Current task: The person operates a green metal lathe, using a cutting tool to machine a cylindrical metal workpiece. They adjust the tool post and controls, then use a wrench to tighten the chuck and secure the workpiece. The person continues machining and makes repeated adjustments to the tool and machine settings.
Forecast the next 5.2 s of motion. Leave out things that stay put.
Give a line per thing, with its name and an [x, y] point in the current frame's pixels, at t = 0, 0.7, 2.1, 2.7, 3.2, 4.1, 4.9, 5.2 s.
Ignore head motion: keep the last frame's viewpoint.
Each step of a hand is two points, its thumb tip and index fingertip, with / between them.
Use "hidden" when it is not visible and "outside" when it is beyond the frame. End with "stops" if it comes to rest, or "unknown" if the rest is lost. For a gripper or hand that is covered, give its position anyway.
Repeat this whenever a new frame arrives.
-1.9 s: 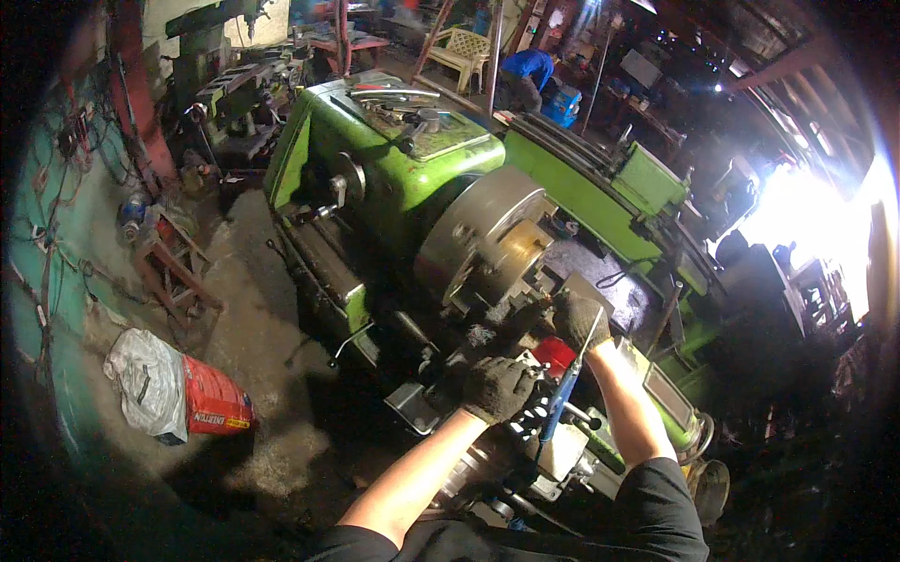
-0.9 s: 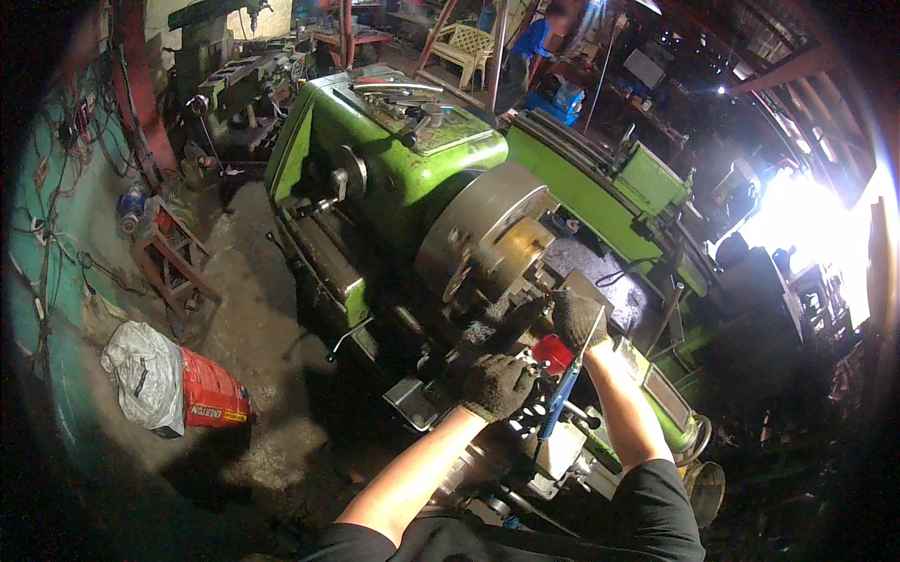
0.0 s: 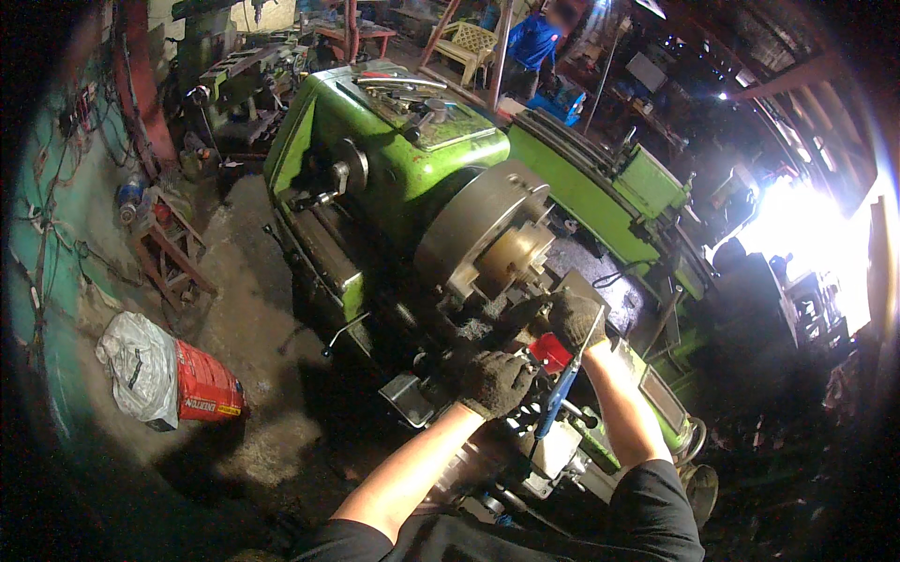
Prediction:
bent metal lathe control lever with knob: [339, 330] [339, 330] [339, 330] [339, 330] [339, 330] [339, 330] [347, 329] [351, 303]
left hand: [529, 368]/[523, 364] [529, 368]/[522, 365] [530, 368]/[521, 366] [531, 370]/[524, 367] [528, 368]/[523, 365] [525, 366]/[523, 360] [341, 342]/[337, 349] [352, 297]/[355, 311]

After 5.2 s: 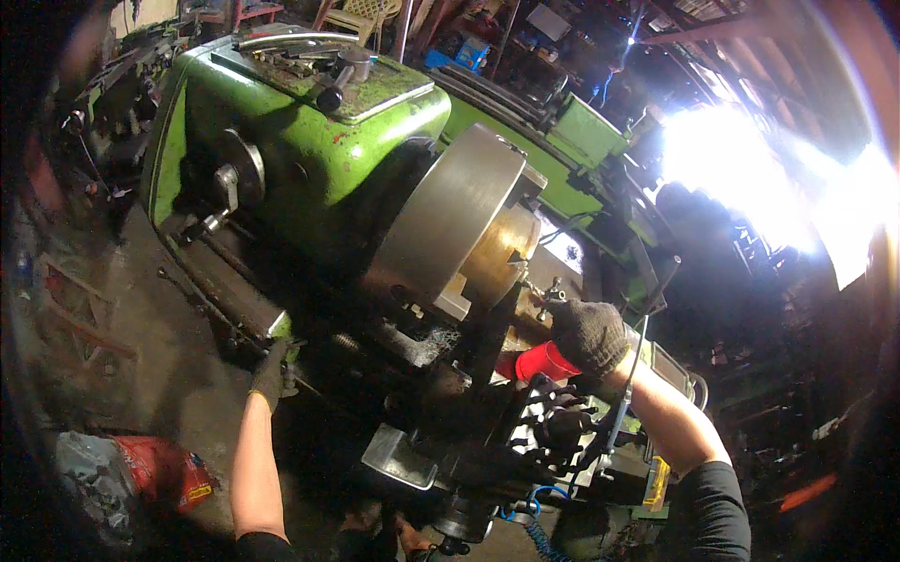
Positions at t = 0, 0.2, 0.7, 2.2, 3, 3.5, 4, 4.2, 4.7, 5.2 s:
small red-handled brush: [540, 296] [536, 295] [549, 284] [624, 345] [579, 343] [607, 322] [544, 274] [542, 272] [560, 276] [592, 354]
left hand: [283, 341]/[292, 356] [280, 343]/[292, 352] [291, 349]/[295, 349] [270, 356]/[255, 362] [316, 545]/[305, 546] [333, 527]/[324, 524] [328, 557]/[320, 556] [328, 561]/[318, 558] [318, 551]/[313, 550] outside/[307, 556]
right hand: [543, 323]/[548, 310] [537, 325]/[541, 317] [559, 306]/[560, 294] [638, 347]/[636, 339] [592, 349]/[589, 343] [631, 319]/[623, 315] [569, 263]/[560, 264] [564, 264]/[560, 265] [589, 274]/[585, 268] [615, 351]/[614, 346]

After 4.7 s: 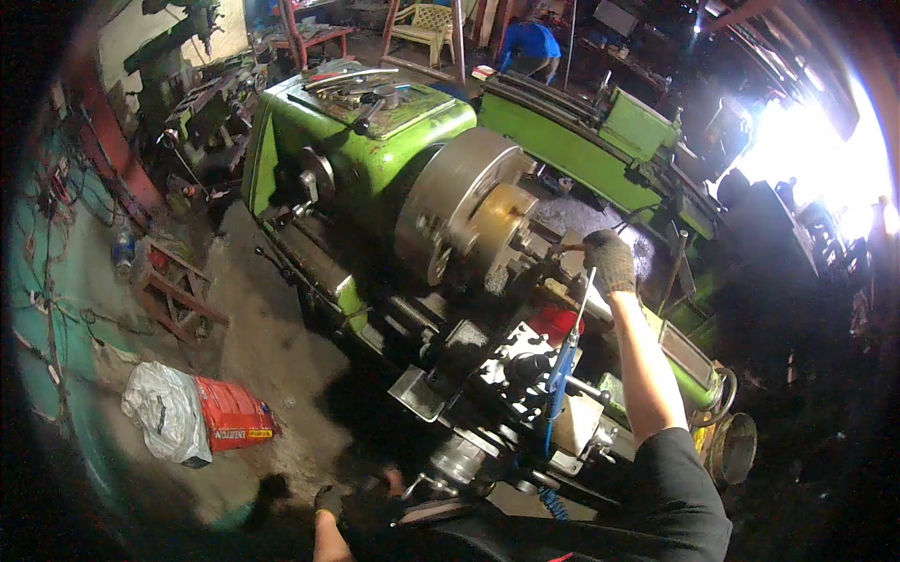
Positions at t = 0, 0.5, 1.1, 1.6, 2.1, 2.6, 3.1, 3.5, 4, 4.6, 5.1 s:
small red-handled brush: [567, 249] [595, 322] hidden hidden hidden hidden hidden hidden hidden hidden hidden
left hand: [344, 486]/[342, 486] [337, 496]/[334, 491] [355, 449]/[349, 447] [352, 435]/[354, 427] [369, 434]/[374, 430] [374, 439]/[377, 434] [374, 443]/[367, 438] stops
right hand: [592, 246]/[591, 242] [617, 321]/[620, 317] [614, 347]/[622, 335] [603, 340]/[609, 348] [597, 348]/[602, 354] stops

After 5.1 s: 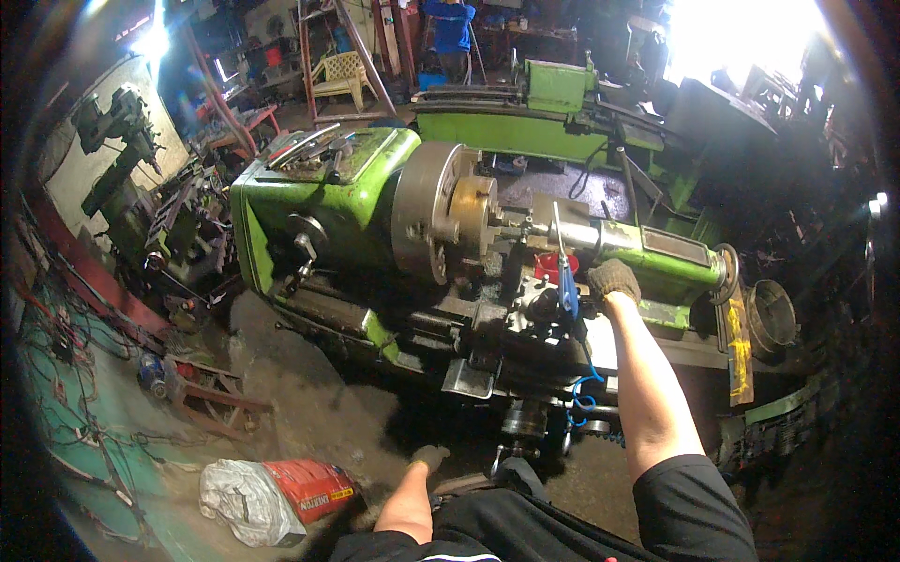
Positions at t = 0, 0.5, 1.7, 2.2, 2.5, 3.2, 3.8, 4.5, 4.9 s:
left hand: [449, 454]/[443, 452] [449, 451]/[441, 454] [447, 459]/[442, 459] [447, 454]/[441, 453] [445, 452]/[439, 453] [430, 461]/[431, 453] [458, 464]/[460, 461] [445, 428]/[446, 433] [463, 451]/[454, 454]
right hand: [592, 271]/[601, 275] [593, 274]/[601, 276] [592, 276]/[601, 280] [596, 270]/[603, 276] [594, 270]/[601, 276] [590, 272]/[595, 276] [581, 274]/[582, 277] [591, 275]/[598, 273] [594, 271]/[601, 274]

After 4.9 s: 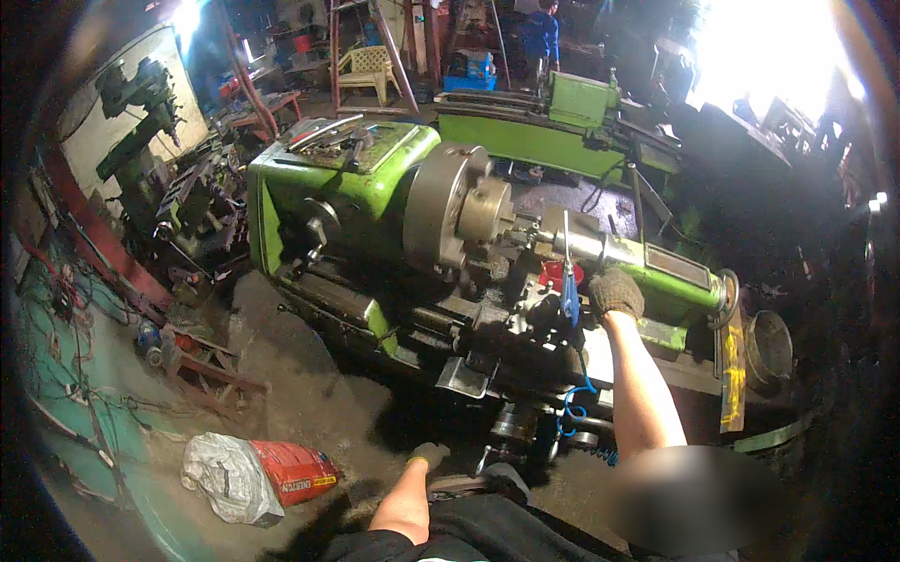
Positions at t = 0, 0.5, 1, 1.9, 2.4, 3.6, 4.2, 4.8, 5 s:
left hand: [449, 450]/[439, 452] [444, 445]/[435, 449] [443, 445]/[435, 444] [439, 445]/[431, 443] [440, 446]/[434, 444] [438, 445]/[433, 444] [439, 446]/[434, 444] [425, 440]/[420, 441] [403, 443]/[397, 443]

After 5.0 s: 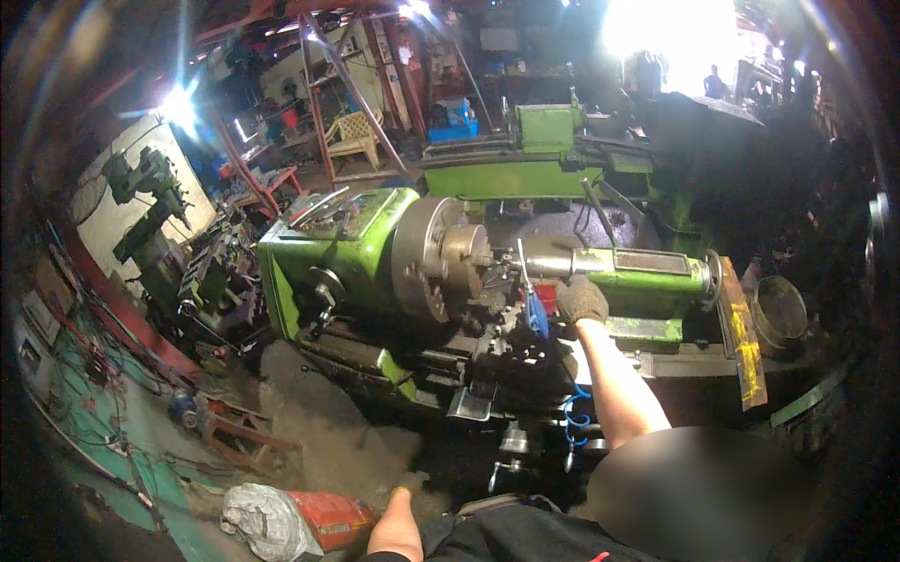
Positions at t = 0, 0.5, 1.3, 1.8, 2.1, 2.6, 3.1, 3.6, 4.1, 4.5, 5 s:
left hand: [430, 475]/[426, 477] [415, 533]/[410, 537] [442, 488]/[435, 490] [439, 476]/[431, 477] [442, 466]/[436, 466] [386, 396]/[404, 401] [405, 403]/[400, 400] [411, 436]/[407, 419] [445, 441]/[439, 436] [446, 458]/[440, 456] [439, 524]/[433, 526]
right hand: [563, 285]/[571, 289] [636, 501]/[638, 503] [635, 497]/[633, 500] outside [576, 560]/[582, 561] outside/[592, 561] [582, 561]/[589, 558] [596, 550]/[604, 549] [619, 350]/[631, 337] [567, 302]/[568, 300] [556, 301]/[561, 301]

